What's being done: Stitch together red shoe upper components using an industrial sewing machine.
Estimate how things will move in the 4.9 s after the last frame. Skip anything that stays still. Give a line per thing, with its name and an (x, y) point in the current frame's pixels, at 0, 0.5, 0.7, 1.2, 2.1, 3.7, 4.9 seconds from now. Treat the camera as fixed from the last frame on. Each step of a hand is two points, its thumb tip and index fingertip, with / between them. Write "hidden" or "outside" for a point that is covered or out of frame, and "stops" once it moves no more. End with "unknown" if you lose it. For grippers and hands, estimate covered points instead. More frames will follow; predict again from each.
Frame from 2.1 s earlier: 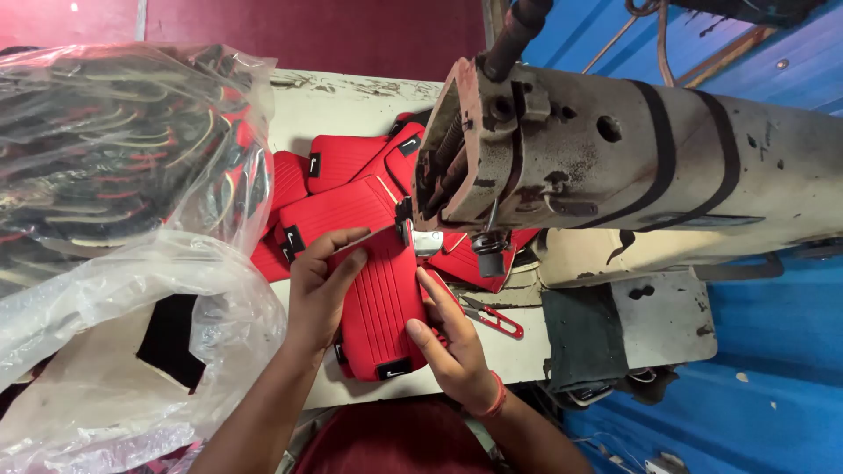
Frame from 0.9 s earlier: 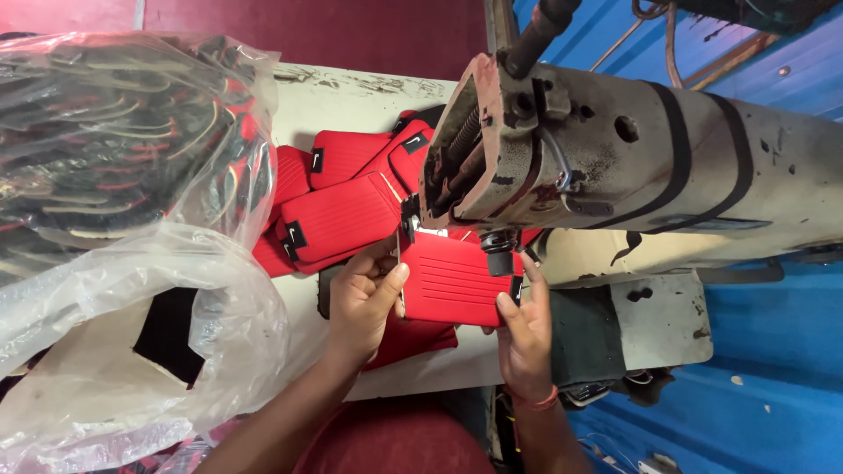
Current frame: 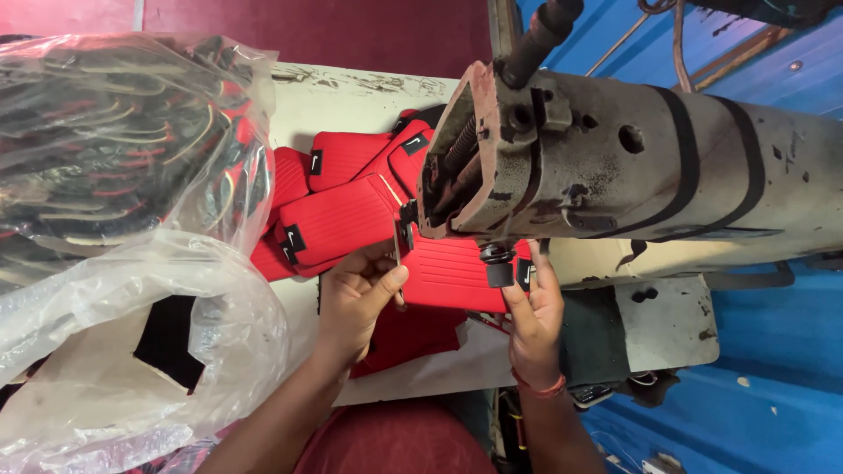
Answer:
red ribbed shoe upper with black label: (461, 274) (455, 251) (451, 249) (449, 237) (363, 201) (372, 200) (351, 265)
left hand: (402, 273)/(399, 250) (395, 238)/(391, 212) (395, 233)/(389, 207) (392, 205)/(390, 178) (375, 249)/(378, 240) (365, 243)/(354, 224) (376, 287)/(372, 256)
right hand: (508, 285)/(528, 238) (510, 252)/(508, 231) (512, 246)/(513, 213) (507, 227)/(496, 222) (677, 302)/(691, 295) (836, 229)/outside (440, 347)/(442, 337)

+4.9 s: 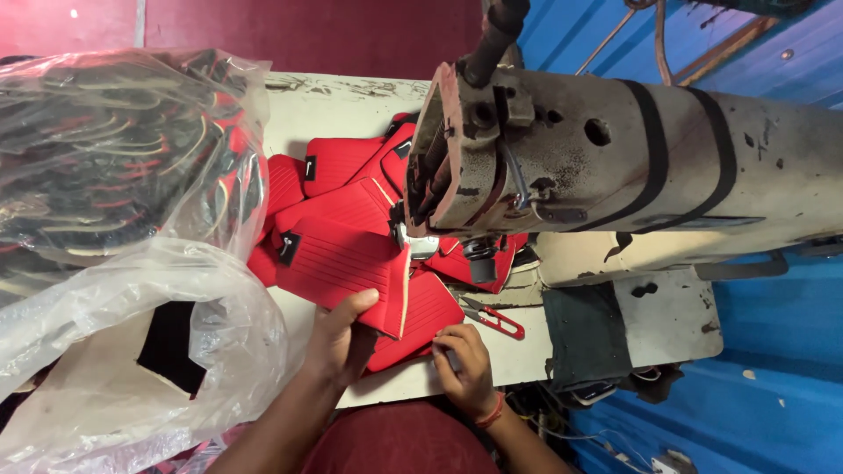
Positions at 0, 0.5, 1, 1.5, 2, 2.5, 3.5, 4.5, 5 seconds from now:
red ribbed shoe upper with black label: (342, 273) (339, 280) (339, 271) (329, 244) (333, 213) (323, 216) (320, 217) (470, 286) (458, 303)
left hand: (368, 294)/(364, 263) (376, 300)/(355, 271) (376, 291)/(357, 263) (375, 264)/(358, 235) (368, 226)/(369, 212) (362, 226)/(350, 208) (326, 238)/(323, 209) (372, 335)/(377, 321) (393, 305)/(392, 290)
right hand: (438, 351)/(439, 341) (436, 349)/(437, 341) (435, 349)/(437, 340) (435, 348)/(437, 339) (436, 347)/(436, 338) (436, 348)/(436, 338) (436, 349)/(435, 339) (515, 325)/(512, 289) (491, 352)/(532, 297)

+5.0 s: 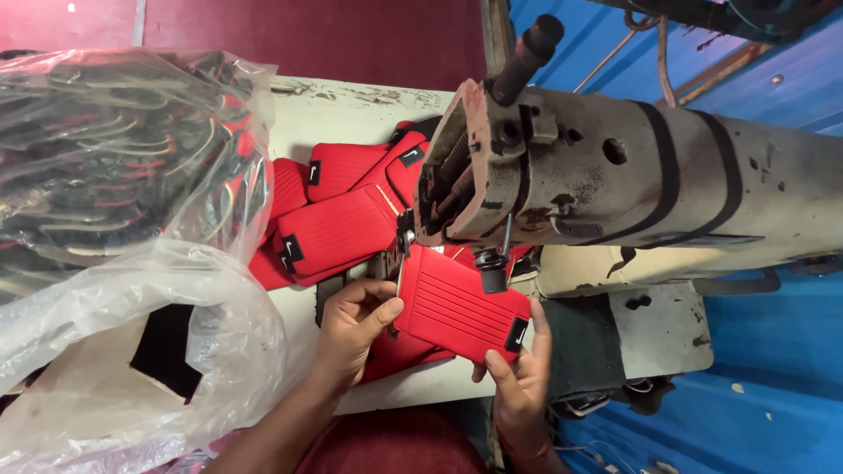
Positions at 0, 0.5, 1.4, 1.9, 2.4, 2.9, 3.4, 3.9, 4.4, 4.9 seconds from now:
red ribbed shoe upper with black label: (461, 305) (464, 286) (460, 255) (455, 248) (451, 245) (451, 244) (374, 188) (360, 216) (349, 218) (370, 210)
left hand: (396, 306)/(396, 291) (395, 294)/(397, 281) (393, 256)/(373, 252) (391, 229)/(373, 233) (391, 223)/(377, 215) (403, 209)/(405, 220) (386, 245)/(389, 241) (384, 257)/(385, 247) (383, 257)/(385, 252) (332, 217)/(358, 220)
right hand: (492, 355)/(533, 301) (499, 324)/(535, 271) (497, 277)/(521, 231) (497, 261)/(519, 223) (496, 256)/(520, 207) (496, 253)/(538, 212) (484, 286)/(522, 257) (426, 340)/(431, 321) (420, 338)/(420, 325) (420, 339)/(419, 328)

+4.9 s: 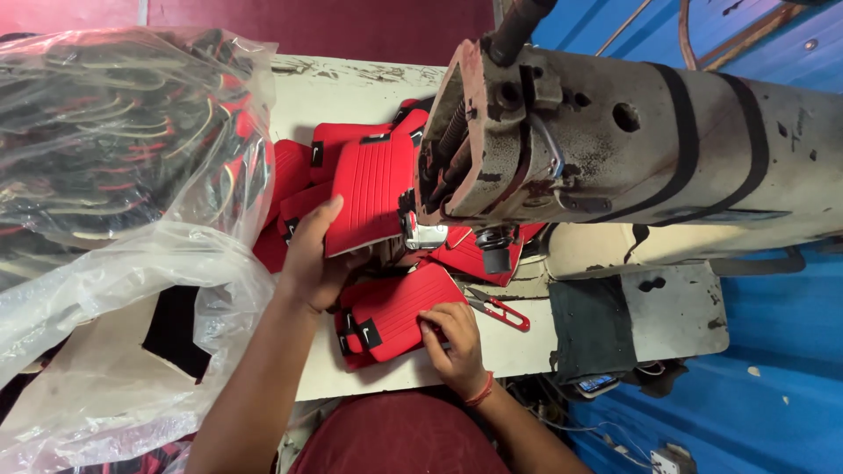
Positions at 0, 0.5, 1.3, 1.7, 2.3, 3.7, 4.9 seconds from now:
red ribbed shoe upper with black label: (371, 194) (343, 247) (326, 259) (329, 260) (335, 261) (324, 212) (336, 190)
left hand: (332, 201)/(359, 204) (364, 277)/(352, 235) (366, 278)/(361, 256) (366, 273)/(364, 245) (378, 277)/(367, 261) (370, 224)/(364, 208) (392, 222)/(395, 212)
right hand: (424, 325)/(422, 314) (423, 325)/(422, 314) (420, 326)/(422, 314) (420, 327)/(421, 315) (421, 326)/(419, 315) (672, 258)/(703, 255) (801, 237)/(802, 228)

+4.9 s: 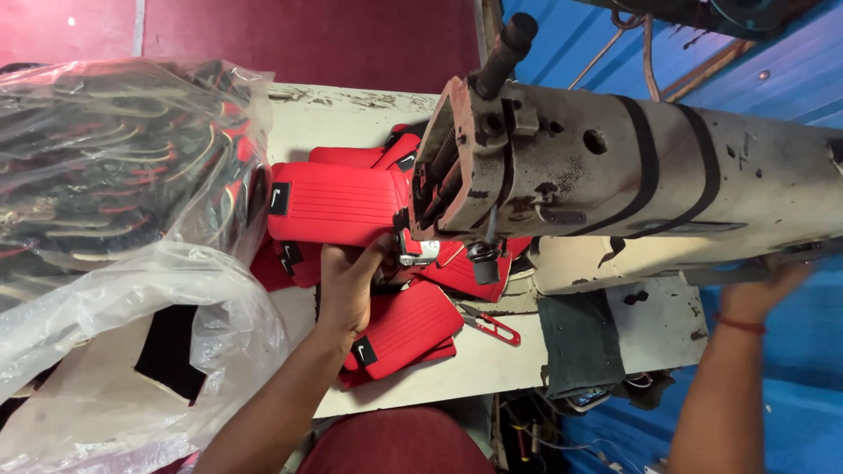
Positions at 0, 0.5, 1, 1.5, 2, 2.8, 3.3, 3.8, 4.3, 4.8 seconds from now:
red ribbed shoe upper with black label: (336, 204) (313, 144) (343, 168) stops
red ribbed shoe upper with black label: (406, 329) (406, 329) (406, 329) (403, 321) (330, 294) (320, 220) (326, 217) (337, 202) (327, 202) (339, 208)
left hand: (386, 236)/(389, 227) (348, 178)/(339, 165) (343, 254)/(330, 260) (435, 397)/(430, 372) (377, 315)/(383, 302) (373, 245)/(380, 240) (382, 250)/(386, 240) (380, 227)/(384, 231) (356, 214)/(364, 217) (367, 199)/(385, 206)

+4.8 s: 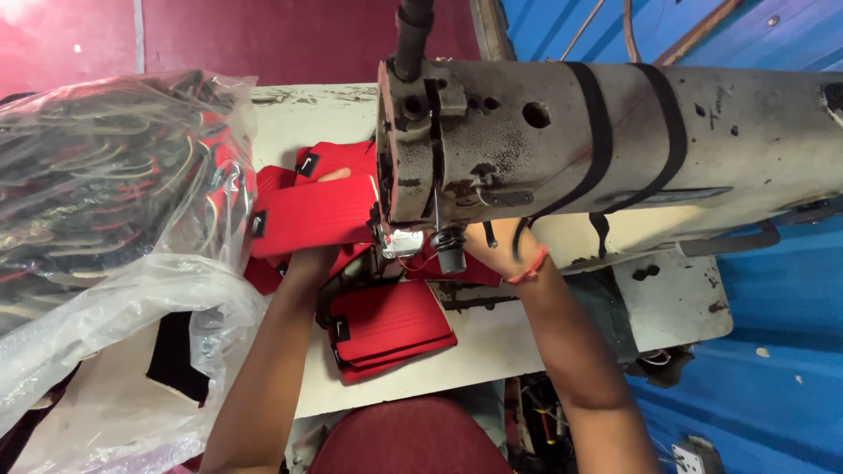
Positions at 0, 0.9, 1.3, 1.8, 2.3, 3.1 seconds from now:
red ribbed shoe upper with black label: (314, 215) (314, 230) (317, 227) (314, 229) (311, 229) (297, 222)
red thread snips: hidden (468, 304) (346, 296) (337, 287) (345, 307) (473, 302)
left hand: (346, 202)/(368, 207) (348, 246)/(352, 242) (344, 248)/(341, 230) (342, 250)/(341, 236) (336, 253)/(338, 244) (229, 221)/(257, 186)
right hand: (458, 223)/(453, 214) (472, 315)/(472, 290) (356, 309)/(350, 297) (350, 280)/(342, 290) (361, 321)/(353, 302) (478, 311)/(491, 285)

